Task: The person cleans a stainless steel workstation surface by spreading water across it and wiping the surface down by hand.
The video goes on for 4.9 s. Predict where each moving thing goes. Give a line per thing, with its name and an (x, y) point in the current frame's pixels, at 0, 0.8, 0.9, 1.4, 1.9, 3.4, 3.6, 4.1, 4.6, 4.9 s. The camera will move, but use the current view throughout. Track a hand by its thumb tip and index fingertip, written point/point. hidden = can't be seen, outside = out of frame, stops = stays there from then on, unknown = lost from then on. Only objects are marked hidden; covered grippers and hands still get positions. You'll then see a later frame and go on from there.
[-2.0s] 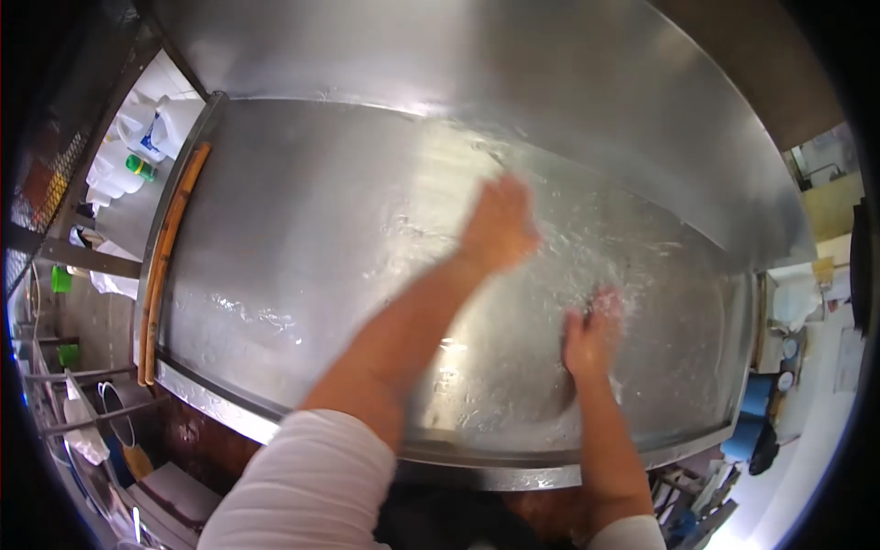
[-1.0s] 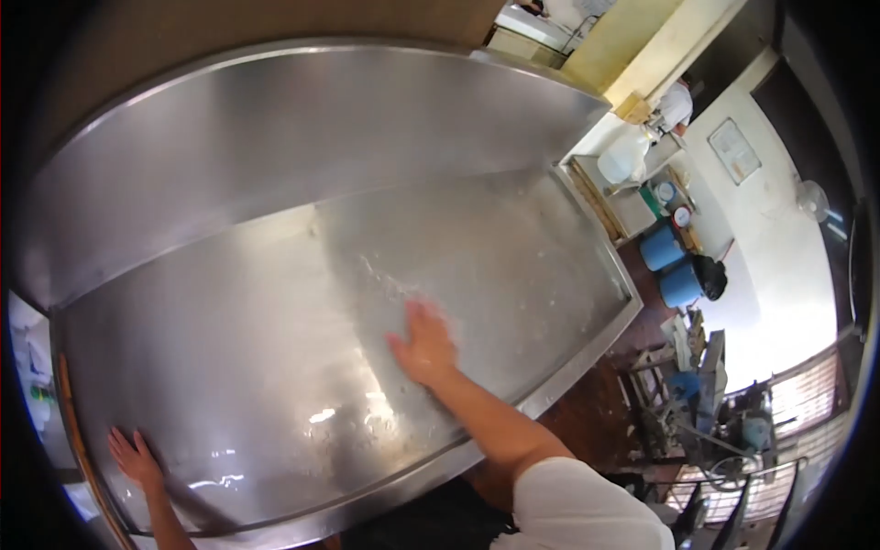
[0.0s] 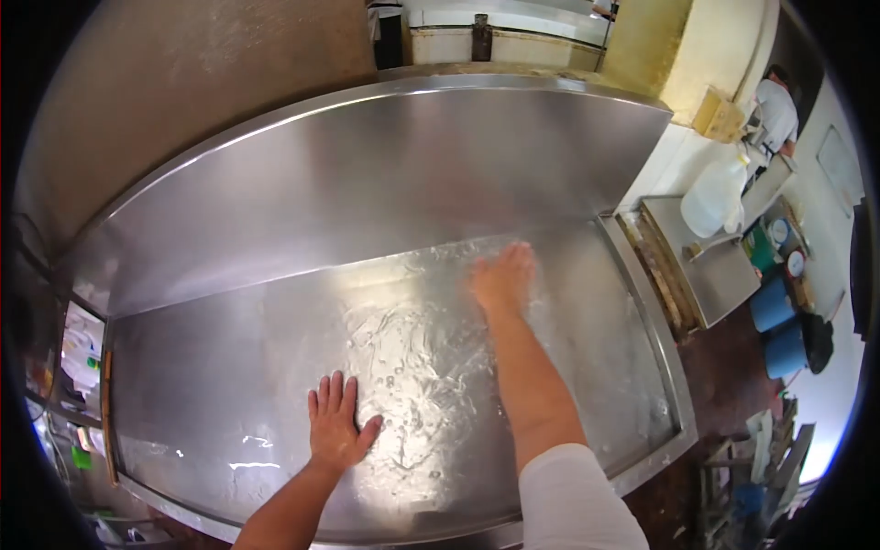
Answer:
left hand: (379, 422)/(348, 382) (372, 413)/(346, 380) (412, 409)/(390, 379) (424, 433)/(409, 398) (350, 411)/(312, 381) unknown
right hand: (483, 261)/(516, 246) (606, 378)/(633, 362) (610, 411)/(637, 391) (654, 433)/(684, 422) (459, 262)/(492, 236) (565, 349)/(608, 336) (605, 372)/(641, 372) (520, 245)/(552, 236) (630, 414)/(646, 399) (655, 432)/(672, 419)

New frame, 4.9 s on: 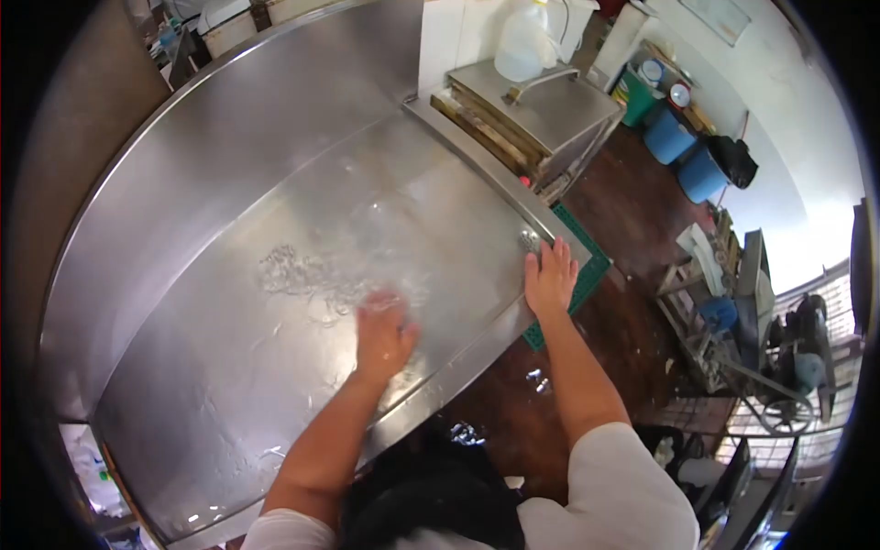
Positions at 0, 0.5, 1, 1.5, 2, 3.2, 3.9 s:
left hand: (413, 330)/(398, 300) (224, 402)/(204, 398) (505, 310)/(485, 286) (248, 512)/(220, 507) outside (165, 437)/(149, 424) (144, 394)/(129, 391)
right hand: (530, 260)/(546, 244) (534, 258)/(549, 242) (539, 258)/(551, 242) (497, 269)/(517, 247) (238, 414)/(228, 386) (339, 424)/(358, 403) (266, 380)/(275, 347)

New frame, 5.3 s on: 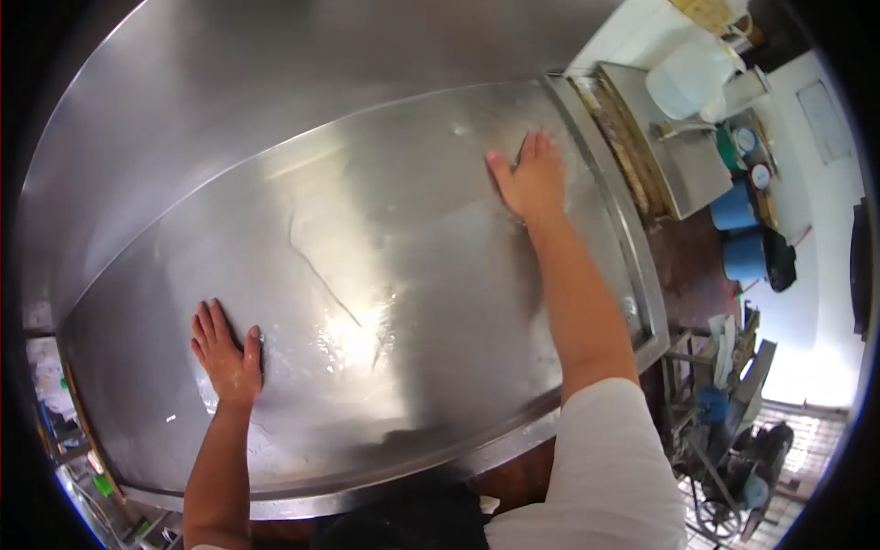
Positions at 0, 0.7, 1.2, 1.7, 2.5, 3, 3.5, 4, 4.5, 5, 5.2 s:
right hand: (493, 156)/(536, 134) (608, 322)/(626, 298) (637, 323)/(636, 310) (629, 331)/(629, 321) (496, 167)/(542, 150) (615, 355)/(632, 342) (613, 356)/(631, 342) (640, 337)/(645, 325) (623, 326)/(622, 320) (630, 327)/(631, 325) (686, 363)/(685, 363)

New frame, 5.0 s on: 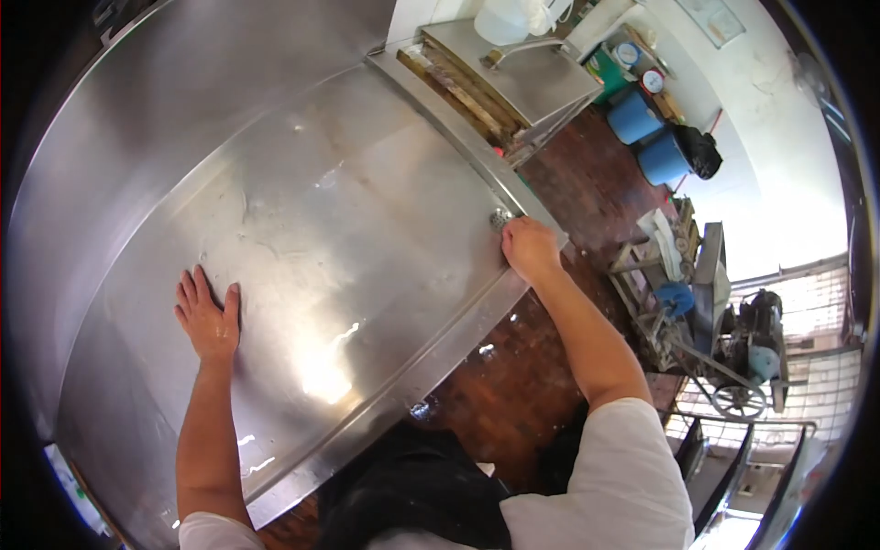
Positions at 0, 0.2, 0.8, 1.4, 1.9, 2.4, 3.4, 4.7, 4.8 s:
right hand: (511, 234)/(513, 233) (582, 244)/(583, 246) (515, 387)/(515, 387) (520, 394)/(520, 396) (548, 365)/(548, 363) (324, 294)/(334, 274) (116, 420)/(111, 387) (241, 448)/(261, 421) (211, 452)/(215, 421)

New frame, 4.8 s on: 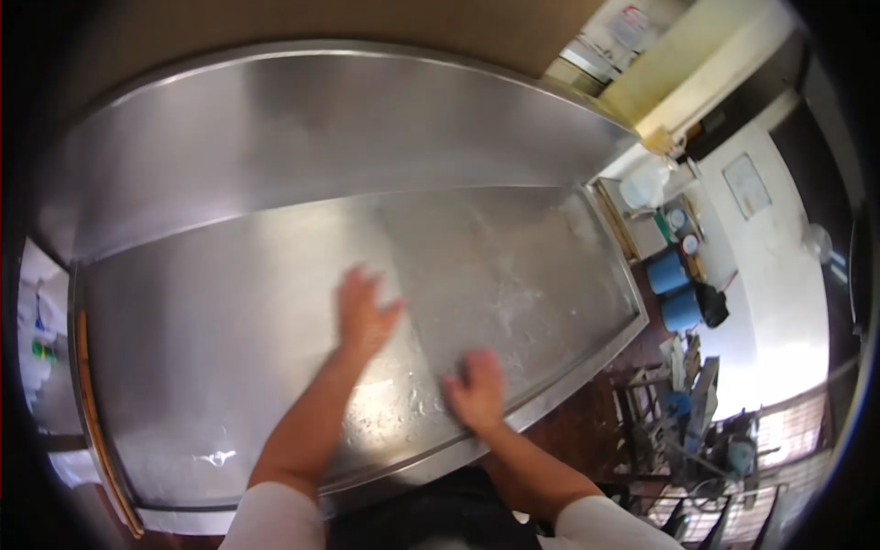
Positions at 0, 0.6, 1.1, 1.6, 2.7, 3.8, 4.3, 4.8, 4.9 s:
left hand: (401, 303)/(380, 274) (296, 308)/(258, 295) (570, 290)/(560, 270) (440, 289)/(411, 269) (451, 291)/(417, 268) (447, 291)/(415, 266) (445, 288)/(414, 271) (601, 325)/(595, 307) (582, 326)/(580, 305)
right hand: (445, 383)/(471, 355) (499, 308)/(515, 284) (582, 332)/(595, 317) (495, 322)/(499, 290) (527, 232)/(538, 221) (545, 192)/(558, 190) (595, 268)/(607, 263) (622, 325)/(634, 317) (621, 325)/(633, 319)

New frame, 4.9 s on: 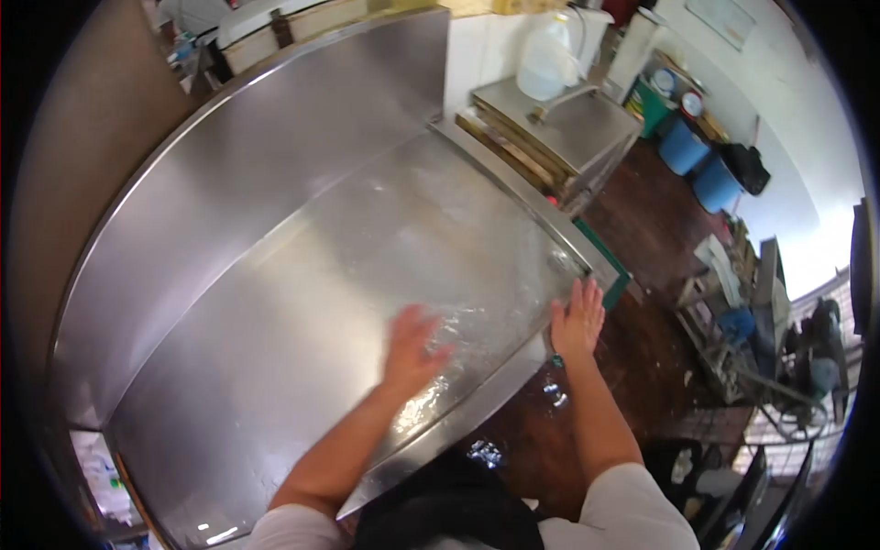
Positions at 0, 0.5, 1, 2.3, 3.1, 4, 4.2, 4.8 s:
left hand: (448, 351)/(436, 320) (220, 449)/(202, 457) (472, 309)/(454, 276) (287, 362)/(252, 351) stops
right hand: (555, 305)/(582, 283) (349, 317)/(367, 282) (539, 323)/(565, 296) (507, 251)/(537, 233) (466, 260)/(496, 238) (528, 310)/(539, 293) stops

